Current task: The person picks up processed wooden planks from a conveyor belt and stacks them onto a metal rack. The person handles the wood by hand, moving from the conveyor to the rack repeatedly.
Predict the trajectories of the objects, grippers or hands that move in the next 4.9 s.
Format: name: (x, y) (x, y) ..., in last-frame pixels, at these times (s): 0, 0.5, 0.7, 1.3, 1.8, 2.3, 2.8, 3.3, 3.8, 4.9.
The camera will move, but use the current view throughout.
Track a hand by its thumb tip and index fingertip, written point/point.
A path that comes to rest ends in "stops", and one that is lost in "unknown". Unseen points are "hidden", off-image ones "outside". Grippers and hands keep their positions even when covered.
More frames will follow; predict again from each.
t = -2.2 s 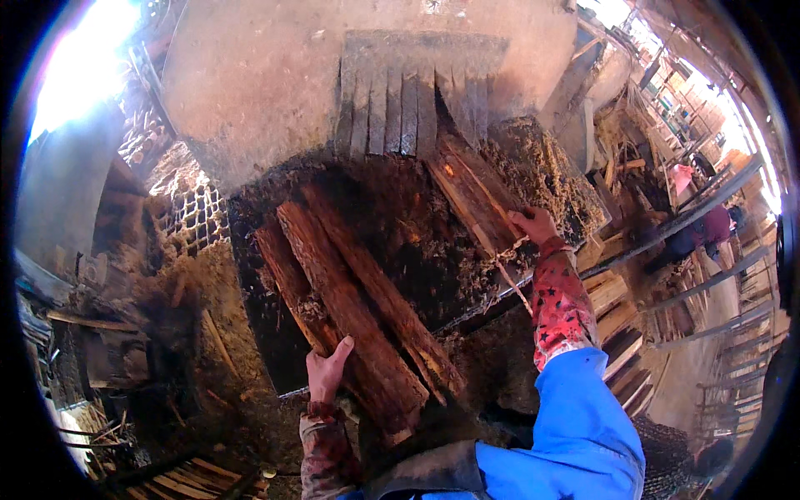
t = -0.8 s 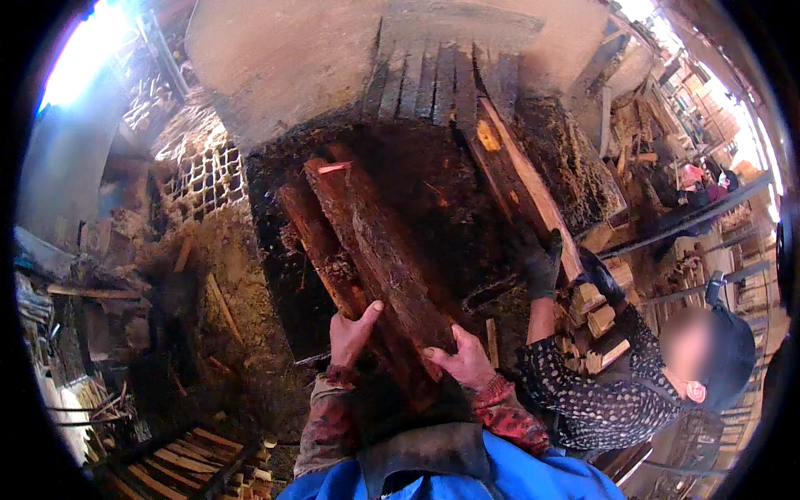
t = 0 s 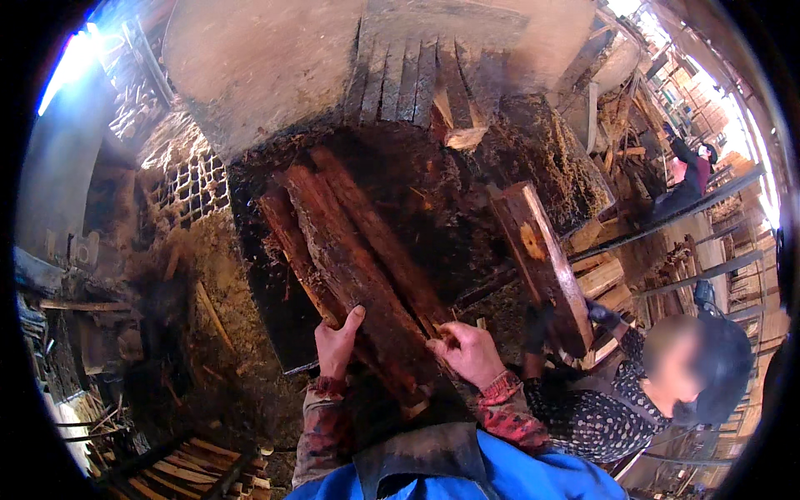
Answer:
wide orange-faced wood slab: hidden hidden hidden hidden hidden (601, 287) (506, 265) (402, 242) (408, 241) (379, 256)
right hand: (431, 345)/(443, 334) (427, 332)/(439, 308) (430, 329)/(439, 303) (433, 330)/(434, 303) (428, 329)/(430, 303) (413, 333)/(419, 309) (421, 337)/(425, 315) (451, 316)/(464, 290) (454, 323)/(462, 291) (459, 264)/(468, 251)

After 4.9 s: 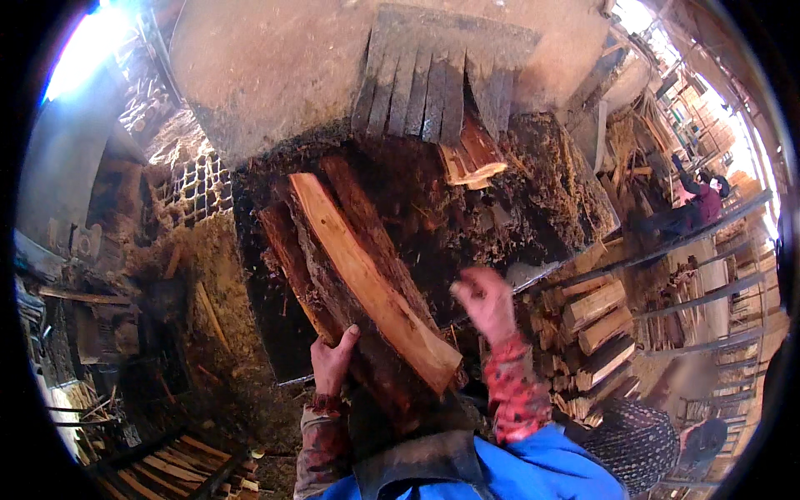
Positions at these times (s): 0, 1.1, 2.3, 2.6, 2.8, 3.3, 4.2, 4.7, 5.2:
wet red bark slab: (458, 160) (478, 179) (349, 289) (353, 292) (348, 282) stops
thin tan plank with bark back: hidden hidden hidden hidden hidden (417, 228) (399, 227) (391, 233) (391, 233)
left hand: (353, 328)/(346, 327) (359, 329)/(350, 326) (332, 320)/(343, 337) (345, 321)/(343, 327) (346, 321)/(342, 328) (356, 328)/(349, 327) (358, 327)/(348, 325) (361, 327)/(351, 325) (364, 329)/(355, 324)
right hand: (456, 288)/(466, 275) (495, 214)/(505, 207) (415, 376)/(428, 348) (421, 376)/(434, 350) (421, 374)/(433, 347) (447, 331)/(455, 319) (458, 319)/(457, 305) (415, 359)/(429, 321) (410, 363)/(432, 321)

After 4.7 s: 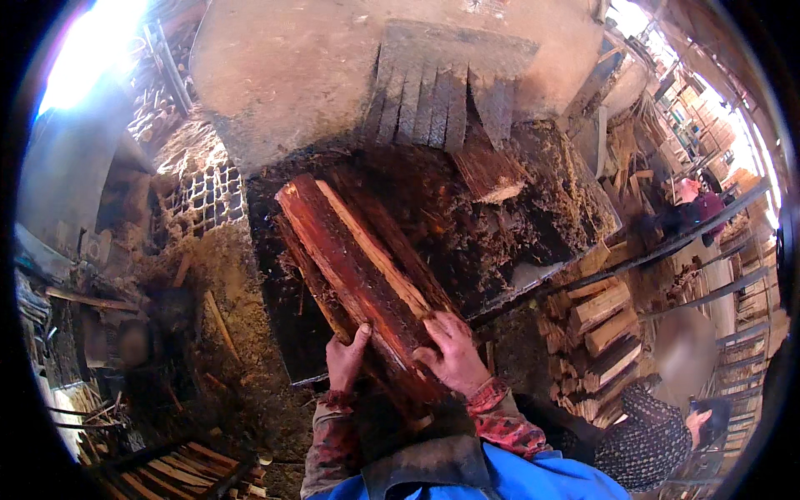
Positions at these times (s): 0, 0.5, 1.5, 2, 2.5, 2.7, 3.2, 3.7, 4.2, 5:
narrow bark-edged plank: hidden hidden hidden hidden (395, 223) (395, 223) (395, 223) (395, 223) (406, 214) (411, 218)
right hand: (417, 352)/(429, 318) (412, 356)/(431, 319) (443, 341)/(447, 321) (434, 343)/(441, 322) (431, 340)/(436, 318) (444, 302)/(453, 280) (430, 325)/(436, 304) (457, 303)/(464, 287) (451, 277)/(466, 255) (435, 296)/(445, 274)

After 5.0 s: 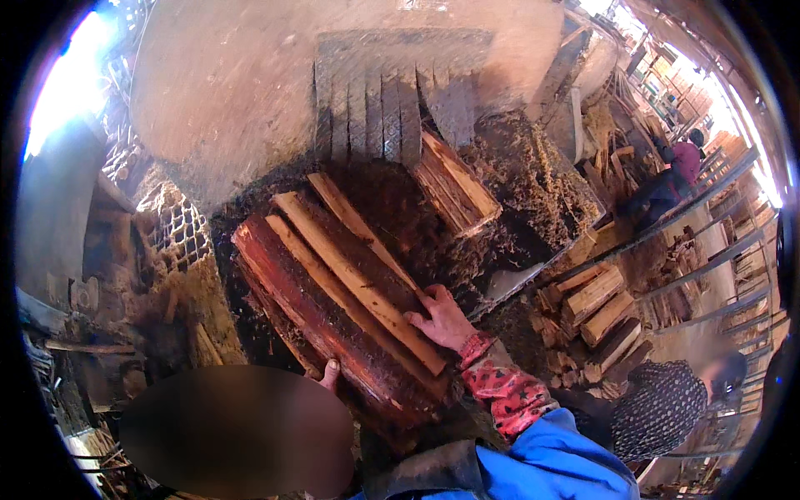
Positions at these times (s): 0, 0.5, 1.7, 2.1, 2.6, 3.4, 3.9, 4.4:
reddish slab with pale streak: (448, 187) (448, 187) (481, 220) (473, 231) (460, 267) (355, 291) stops
right hand: (409, 317)/(418, 293) (413, 319)/(420, 294) (501, 238)/(510, 232) (491, 265)/(517, 250) (475, 319)/(505, 286) (392, 346)/(400, 322) (467, 196)/(480, 181) (470, 212)/(477, 196)

